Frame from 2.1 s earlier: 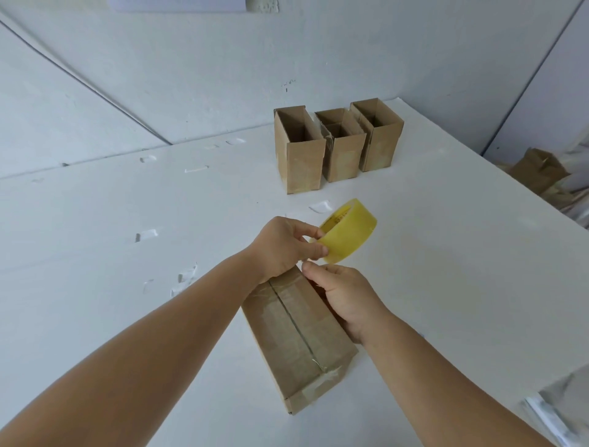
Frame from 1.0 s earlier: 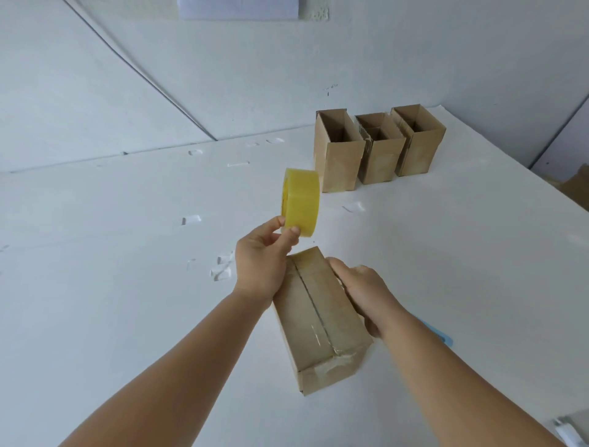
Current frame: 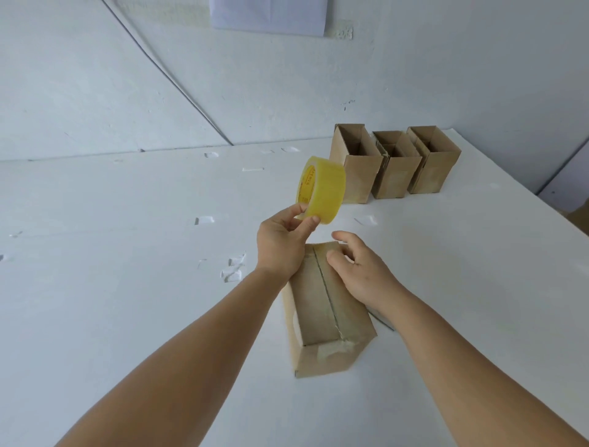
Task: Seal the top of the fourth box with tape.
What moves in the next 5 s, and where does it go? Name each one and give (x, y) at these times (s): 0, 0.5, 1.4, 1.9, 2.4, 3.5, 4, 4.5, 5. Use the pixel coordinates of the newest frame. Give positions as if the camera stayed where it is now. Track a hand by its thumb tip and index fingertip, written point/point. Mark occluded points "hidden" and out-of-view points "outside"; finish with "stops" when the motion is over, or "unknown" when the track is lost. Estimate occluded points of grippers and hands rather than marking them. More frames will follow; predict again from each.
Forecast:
yellow tape roll: (321, 189) (344, 218) (387, 297) (396, 311) (387, 316) (385, 318) (386, 314) (399, 320) (410, 316)
left hand: (316, 215)/(316, 207) (313, 237)/(325, 229) (283, 310)/(279, 320) (277, 312)/(267, 299) (278, 317)/(267, 312) (364, 326)/(358, 258) (363, 338)/(354, 289) (387, 303)/(379, 272) (385, 315)/(392, 317)
right hand: (329, 249)/(329, 229) (363, 196)/(346, 180) (380, 256)/(381, 261) (372, 282)/(387, 285) (367, 288)/(382, 294) (363, 289)/(375, 293) (388, 294)/(381, 289) (381, 299)/(383, 302) (418, 286)/(412, 290)

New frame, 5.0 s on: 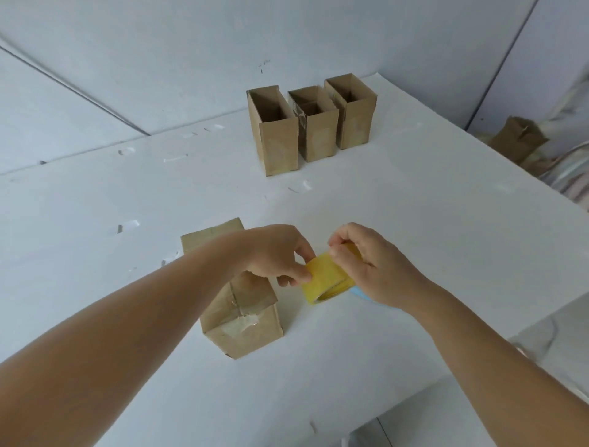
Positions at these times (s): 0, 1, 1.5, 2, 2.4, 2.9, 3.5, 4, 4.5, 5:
yellow tape roll: (330, 274) (332, 249) (329, 247) (332, 246) (336, 234) (330, 231) (323, 205) (250, 202) (252, 201) (282, 204)
knife with blue handle: (359, 292) (355, 328) (347, 331) (330, 318) (308, 318) (355, 298) stops
left hand: (310, 279)/(316, 279) (304, 264)/(316, 261) (301, 263)/(313, 261) (307, 263)/(315, 256) (305, 260)/(315, 252) (308, 247)/(313, 241) (303, 234)/(307, 224) (244, 237)/(247, 222) (244, 238)/(243, 223) (269, 247)/(272, 221)
right hand: (331, 243)/(329, 248) (372, 341)/(354, 320) (365, 333)/(326, 293) (348, 317)/(314, 276) (343, 318)/(318, 311) (299, 302)/(300, 288) (273, 270)/(274, 288) (262, 274)/(273, 295) (265, 294)/(260, 303) (271, 217)/(269, 214)

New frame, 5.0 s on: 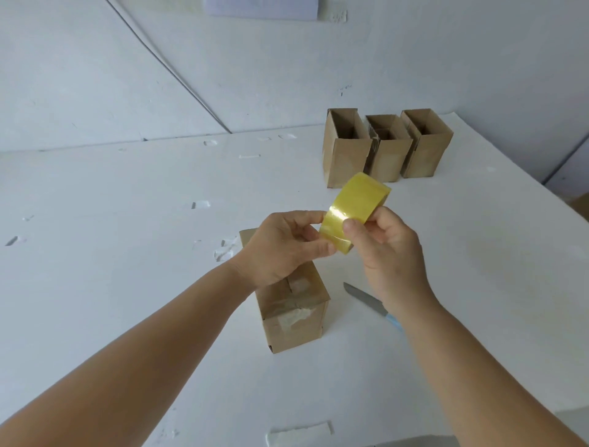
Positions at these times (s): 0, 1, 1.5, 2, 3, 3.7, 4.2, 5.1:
taped brown cardboard box: (288, 293) (288, 293) (288, 293) (288, 293) (288, 293) (286, 282) (276, 205) (299, 208)
yellow tape roll: (355, 211) (384, 243) (400, 265) (404, 270) stops
left hand: (335, 246)/(343, 224) (353, 273)/(331, 239) (319, 312)/(307, 265) (294, 312)/(262, 270) (270, 322)/(248, 267) (267, 273)/(256, 249) (272, 217)/(250, 209) (269, 237)/(271, 209)
right hand: (344, 220)/(343, 217) (383, 254)/(388, 260) (365, 265)/(369, 241) (294, 306)/(292, 257) (293, 303)/(285, 266) (258, 234)/(272, 221) (277, 230)/(300, 215) (306, 243)/(307, 216)

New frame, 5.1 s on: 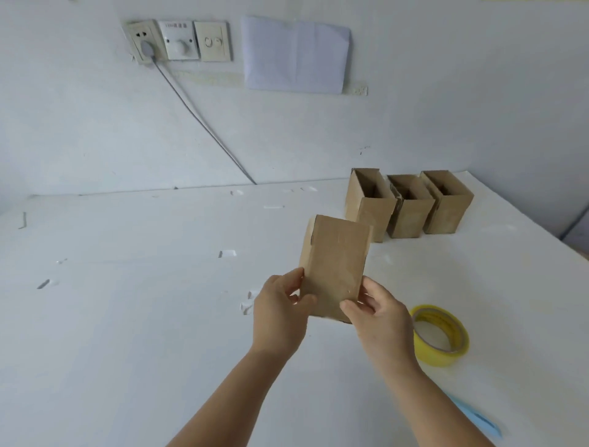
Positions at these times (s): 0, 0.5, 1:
taped brown cardboard box: (335, 267) (329, 222) (328, 216)
left hand: (309, 297)/(312, 269) (311, 245)/(309, 230) (312, 238)/(320, 239)
right hand: (344, 304)/(345, 276) (345, 251)/(353, 230) (341, 251)/(348, 233)

